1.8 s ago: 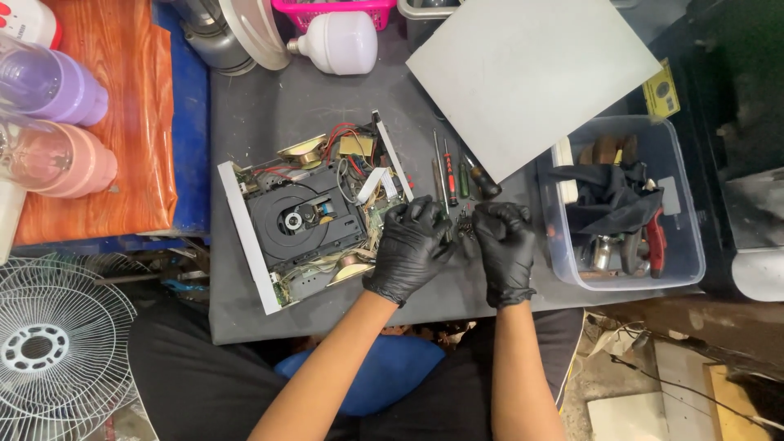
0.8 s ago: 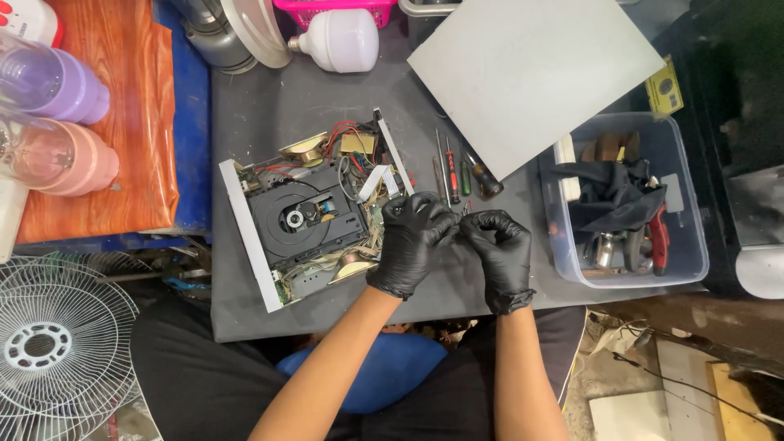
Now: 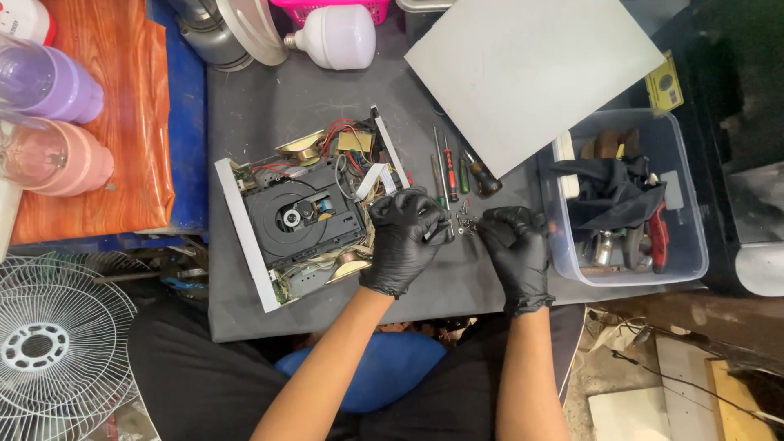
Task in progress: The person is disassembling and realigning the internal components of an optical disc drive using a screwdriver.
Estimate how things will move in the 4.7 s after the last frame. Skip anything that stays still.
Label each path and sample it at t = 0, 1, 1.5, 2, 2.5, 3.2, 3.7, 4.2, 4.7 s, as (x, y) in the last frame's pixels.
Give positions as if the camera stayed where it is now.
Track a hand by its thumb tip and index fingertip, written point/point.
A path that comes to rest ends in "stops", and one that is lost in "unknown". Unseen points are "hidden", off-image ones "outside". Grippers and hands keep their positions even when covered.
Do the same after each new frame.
right hand: (477, 222)/(486, 216) (467, 222)/(471, 217) (479, 215)/(477, 216) (463, 220)/(469, 214) (463, 220)/(468, 215) (467, 219)/(470, 214) (464, 220)/(469, 213) (463, 217)/(469, 211) (491, 210)/(497, 201)

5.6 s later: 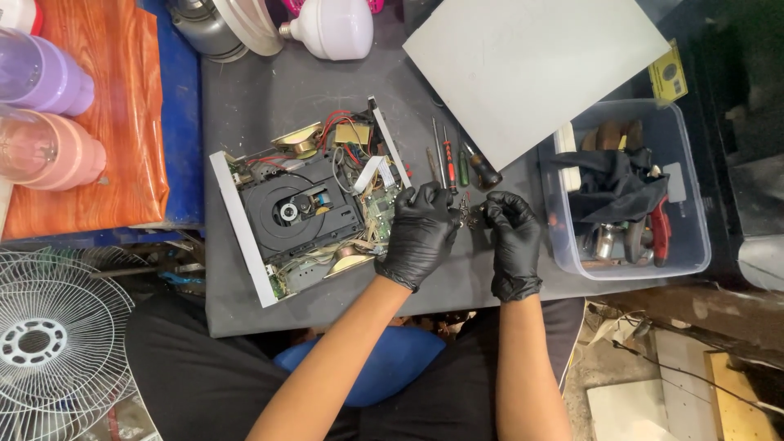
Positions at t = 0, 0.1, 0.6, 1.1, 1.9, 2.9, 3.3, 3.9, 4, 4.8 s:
left hand: (451, 233)/(450, 223) (452, 232)/(449, 223) (471, 226)/(468, 208) (455, 223)/(455, 215) (455, 228)/(451, 225) (459, 235)/(452, 222) (422, 225)/(420, 214) (261, 226)/(248, 196) (261, 229)/(247, 195) (261, 229)/(216, 198)
right hand: (487, 205)/(492, 195) (487, 205)/(493, 195) (482, 206)/(487, 197) (481, 215)/(489, 207) (467, 217)/(468, 209) (469, 216)/(471, 207) (458, 217)/(454, 206) (337, 235)/(336, 207) (337, 235)/(334, 205) (316, 242)/(328, 208)

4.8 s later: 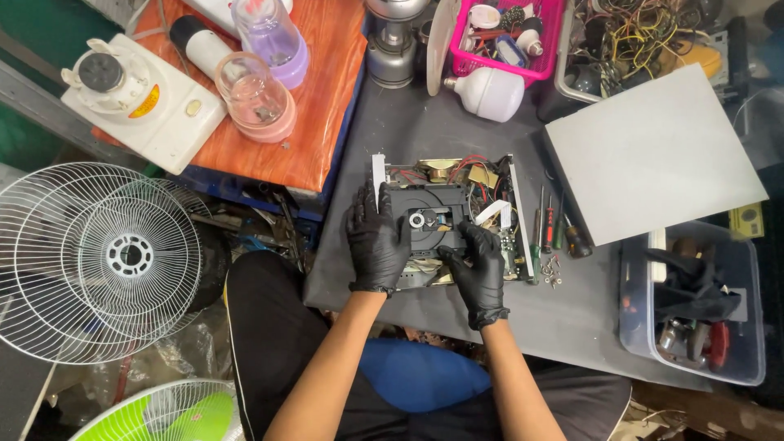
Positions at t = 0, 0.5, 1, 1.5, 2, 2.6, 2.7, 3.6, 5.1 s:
left hand: (408, 224)/(385, 188) (429, 231)/(386, 186) (429, 236)/(379, 181) (411, 233)/(369, 171) (399, 232)/(369, 183) (456, 236)/(448, 205) (474, 243)/(470, 215) (546, 292)/(552, 276) (573, 267)/(578, 253)
right hand: (439, 250)/(459, 226) (432, 253)/(445, 229) (439, 249)/(445, 228) (436, 250)/(444, 230) (440, 248)/(442, 230) (487, 256)/(494, 233) (511, 252)/(519, 241) (565, 273)/(571, 266) (583, 262)/(583, 261)

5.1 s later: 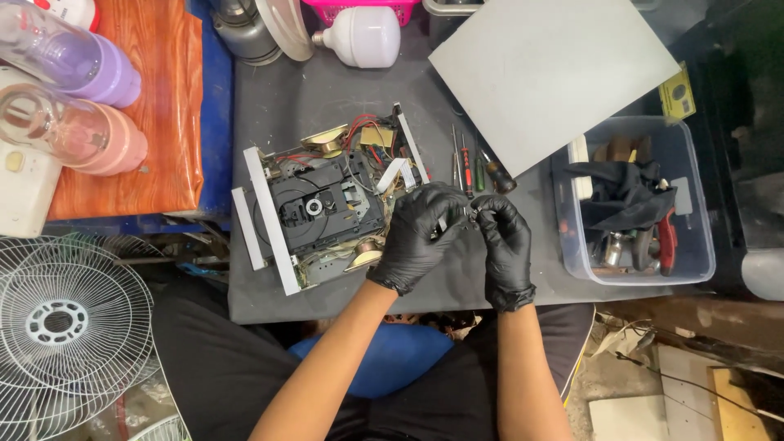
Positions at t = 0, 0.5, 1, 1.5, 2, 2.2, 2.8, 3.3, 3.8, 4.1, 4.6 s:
small metal screw: (473, 214) (427, 214) hidden hidden hidden hidden hidden hidden hidden hidden hidden
left hand: (468, 219)/(469, 202) (426, 210)/(421, 209) (340, 229)/(327, 217) (294, 230)/(280, 224) (270, 224)/(253, 201) (272, 226)/(251, 200) (266, 227)/(247, 201) (250, 228)/(229, 208) (249, 231)/(229, 213) stops
right hand: (477, 210)/(477, 210) (417, 219)/(419, 217) (331, 220)/(331, 222) (291, 225)/(293, 220) (288, 211)/(290, 209) (290, 213)/(294, 208) (294, 216)/(286, 200) (304, 222)/(293, 206) (270, 206)/(274, 214) (292, 213)/(289, 210) (281, 217)/(285, 215)

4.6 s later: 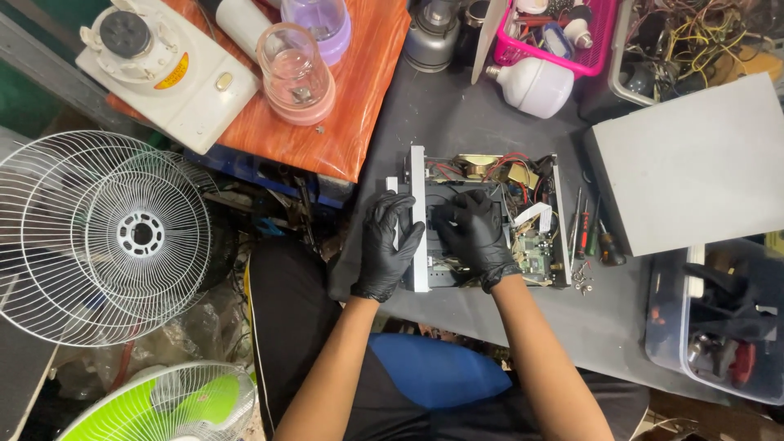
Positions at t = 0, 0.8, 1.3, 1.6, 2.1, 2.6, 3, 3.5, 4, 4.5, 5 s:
left hand: (423, 223)/(415, 203) (423, 222)/(416, 203) (423, 223)/(415, 204) (423, 222)/(415, 204) (423, 223)/(415, 203) (423, 222)/(415, 204) (422, 222)/(414, 204) (422, 222)/(415, 203) (425, 223)/(417, 204) (427, 224)/(420, 205) (516, 256)/(530, 234)
right hand: (434, 218)/(439, 218) (428, 217)/(438, 212) (428, 217)/(437, 210) (425, 216)/(438, 212) (436, 221)/(436, 216) (430, 217)/(437, 214) (434, 221)/(435, 216) (435, 216)/(443, 215) (459, 224)/(465, 225) (476, 234)/(483, 230) (561, 251)/(566, 252)

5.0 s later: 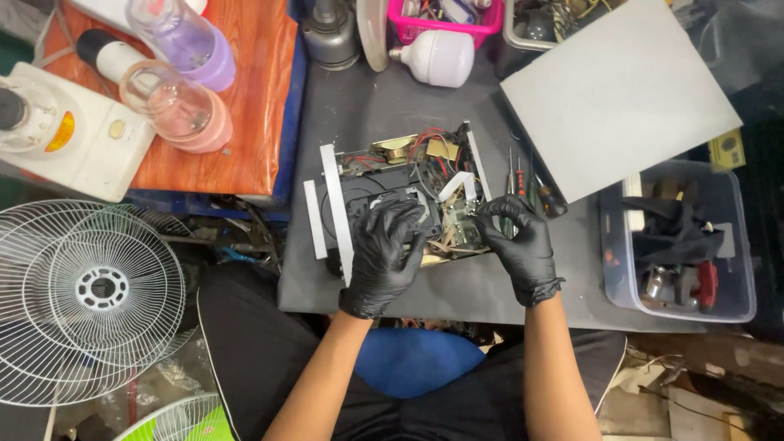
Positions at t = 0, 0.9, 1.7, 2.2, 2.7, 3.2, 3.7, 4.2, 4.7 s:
left hand: (423, 231)/(425, 207) (513, 255)/(525, 224) stops
right hand: (475, 217)/(479, 216) (538, 242)/(546, 239) (552, 244)/(555, 240) (545, 248)/(547, 244) (546, 230)/(550, 228) (538, 245)/(541, 240) (537, 243)/(540, 241) (549, 236)/(555, 235) (545, 235)/(554, 231)

